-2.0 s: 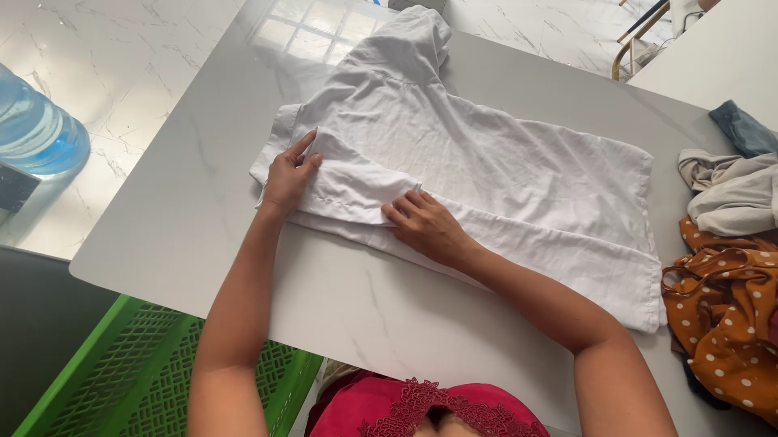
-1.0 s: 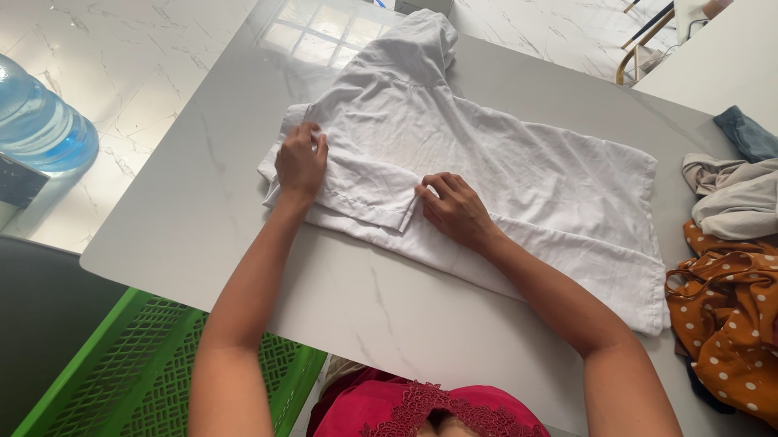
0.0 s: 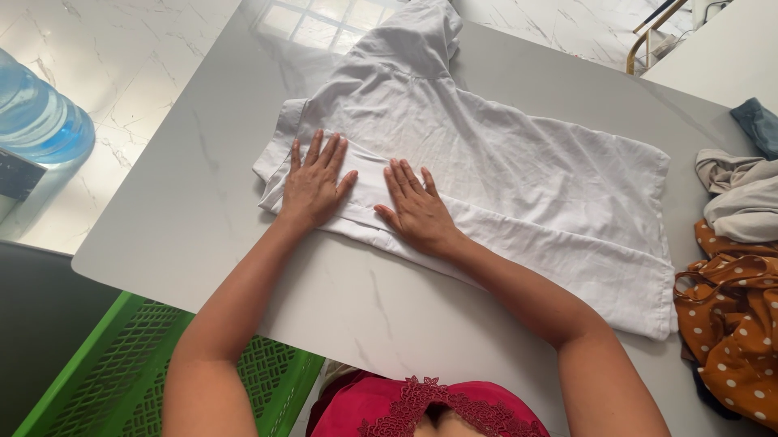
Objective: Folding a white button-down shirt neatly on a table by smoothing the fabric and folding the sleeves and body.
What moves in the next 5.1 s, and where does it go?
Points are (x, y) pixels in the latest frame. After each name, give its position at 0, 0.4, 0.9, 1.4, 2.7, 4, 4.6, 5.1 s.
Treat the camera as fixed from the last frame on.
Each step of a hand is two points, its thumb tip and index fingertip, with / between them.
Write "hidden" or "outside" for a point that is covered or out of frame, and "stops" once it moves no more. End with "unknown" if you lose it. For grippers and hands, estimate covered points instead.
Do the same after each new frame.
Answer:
white button-down shirt: (464, 180) (474, 176) (463, 187) (457, 200) (446, 214) stops
left hand: (358, 170)/(346, 143) (344, 165)/(331, 137) (343, 165)/(331, 136) (329, 194)/(315, 164) (435, 166)/(434, 141) (378, 145)/(386, 125) (334, 76)/(328, 64) (341, 69)/(329, 67)
right hand: (375, 208)/(386, 172) (411, 220)/(424, 183) (557, 264)/(576, 233) (627, 292)/(655, 270) (579, 177)/(578, 155) (596, 189)/(606, 165) (631, 165)/(631, 150) (633, 163)/(636, 156)

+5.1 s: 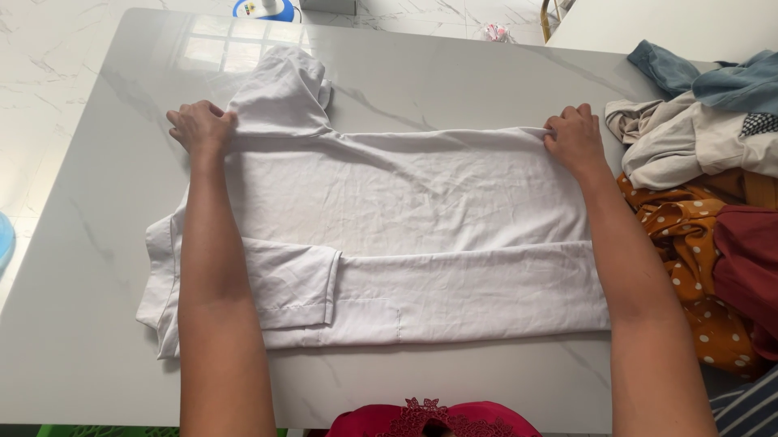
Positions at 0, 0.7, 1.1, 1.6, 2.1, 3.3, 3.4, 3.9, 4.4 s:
white button-down shirt: (383, 233) (390, 244) (380, 277) (382, 287) (391, 287) (378, 297) (379, 298) (384, 293) (387, 287)
left hand: (232, 114)/(219, 114) (158, 123)/(157, 126) (140, 250)/(138, 250) (175, 285)/(188, 289) (194, 258)/(192, 249) (198, 264)/(205, 254) (194, 265)/(202, 254) (183, 270)/(191, 260) (193, 251)/(210, 262)
right hand: (547, 135)/(548, 127) (590, 165)/(589, 157) (616, 235)/(609, 223) (546, 240)/(537, 229) (292, 230)/(299, 213) (262, 254)/(259, 243) (262, 253)/(262, 247) (270, 240)/(282, 241) (286, 245)/(292, 244)

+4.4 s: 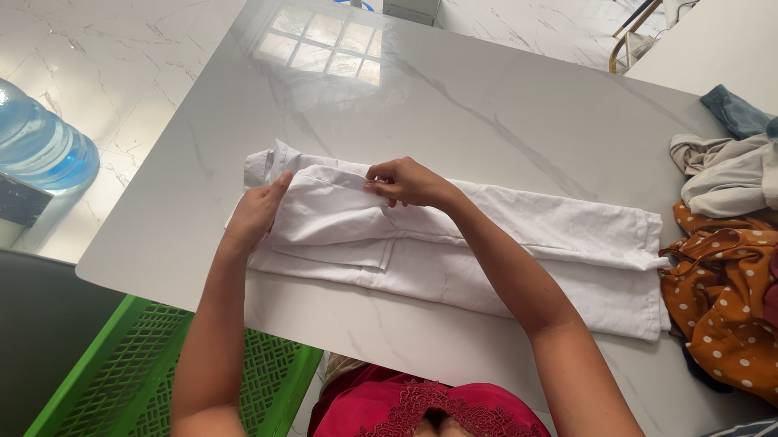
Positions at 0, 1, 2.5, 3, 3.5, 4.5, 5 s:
white button-down shirt: (444, 249) (445, 249) (438, 254) (454, 235) (437, 243) (443, 245) (438, 240)
left hand: (287, 179)/(291, 198) (278, 174)/(289, 177) (284, 184)/(288, 171) (342, 195)/(344, 174) (353, 182)/(351, 151) (421, 235)/(460, 226) (449, 201)/(463, 195)
right hand: (368, 188)/(370, 191) (363, 186)/(357, 180) (394, 190)/(397, 171) (372, 224)/(359, 205) (428, 207)/(420, 177) (638, 264)/(626, 243) (502, 208)/(491, 195)

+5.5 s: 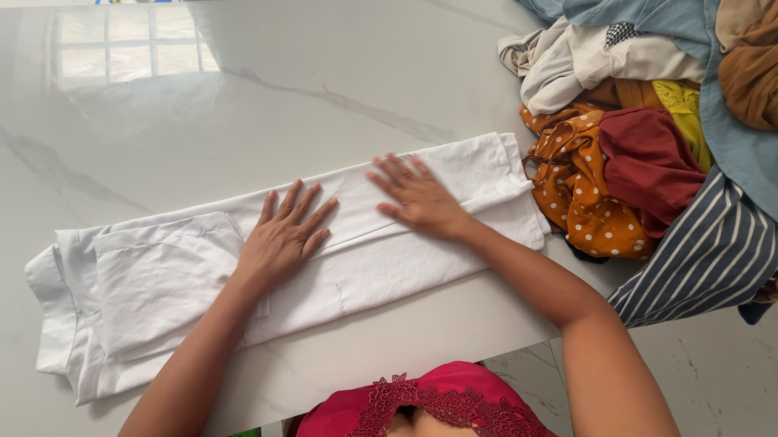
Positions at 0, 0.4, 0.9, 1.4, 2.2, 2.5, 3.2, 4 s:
left hand: (331, 231)/(334, 202) (331, 231)/(337, 202) (314, 222)/(317, 189) (190, 255)/(180, 228) (161, 245)/(132, 217) (160, 247)/(131, 218) (142, 244)/(120, 208) (407, 285)/(411, 247)
right hand: (378, 208)/(368, 176) (455, 170)/(461, 138) (383, 176)/(378, 137) (200, 273)/(169, 245) (262, 247)/(249, 208) (369, 202)/(364, 166) (514, 170)/(527, 155) (493, 190)/(512, 176)

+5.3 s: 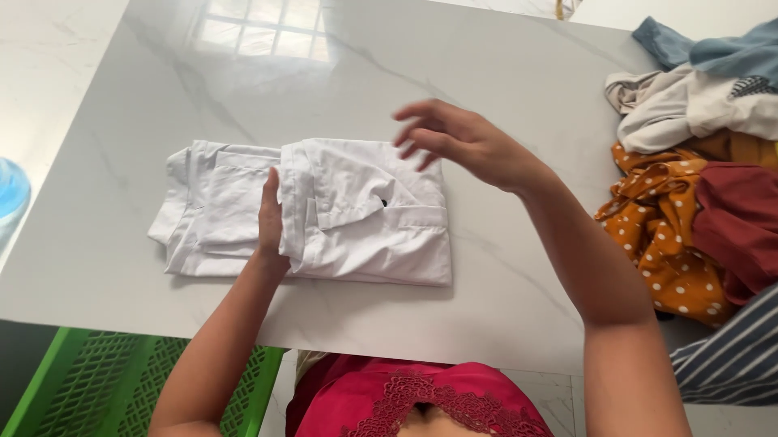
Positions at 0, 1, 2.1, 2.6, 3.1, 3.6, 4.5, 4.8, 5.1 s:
white button-down shirt: (334, 212) (285, 210) (372, 194) (358, 201) (358, 175) (362, 180) (361, 196) (372, 193) (375, 195)
left hand: (266, 168)/(321, 165) (182, 193)/(184, 182) (246, 204)/(241, 194) (297, 229)/(289, 233) (325, 271)/(326, 266) (316, 254)/(313, 250) (266, 199)/(266, 183) (294, 186)/(259, 178) (311, 188)/(275, 173)
right hand: (415, 136)/(392, 118) (405, 158)/(400, 159) (474, 160)/(479, 149) (367, 201)/(364, 194) (348, 233)/(328, 216) (358, 231)/(342, 213) (350, 183)/(340, 154) (464, 139)/(486, 125) (450, 157)/(467, 156)

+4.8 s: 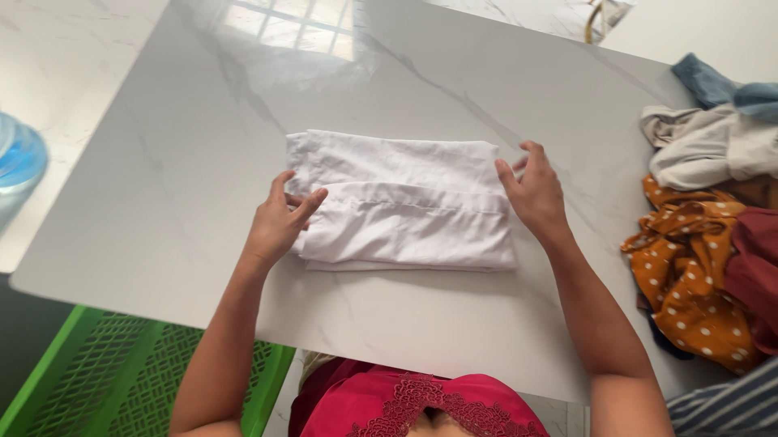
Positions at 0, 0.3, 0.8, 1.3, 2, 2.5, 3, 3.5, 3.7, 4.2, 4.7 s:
white button-down shirt: (401, 203) (402, 204) (465, 182) (463, 181) (460, 180) (465, 184) (467, 187) (481, 193) (472, 190) stops
left hand: (329, 189)/(292, 176) (343, 192)/(306, 173) (405, 149)/(382, 117) (379, 180)/(347, 169) (385, 187)/(376, 190) (382, 201)/(372, 203) (392, 197)/(380, 195) (488, 181)/(497, 156) (510, 189)/(507, 163) (456, 164)/(450, 142) (452, 159)/(442, 127)
right hand: (500, 159)/(522, 147) (480, 174)/(495, 175) (574, 189)/(585, 187) (530, 263)/(558, 243) (548, 252)/(552, 224) (567, 240)/(576, 228) (556, 258)/(567, 245) (547, 178)/(532, 161) (521, 176)/(512, 158) (522, 177)/(534, 158) (540, 177)/(558, 155)

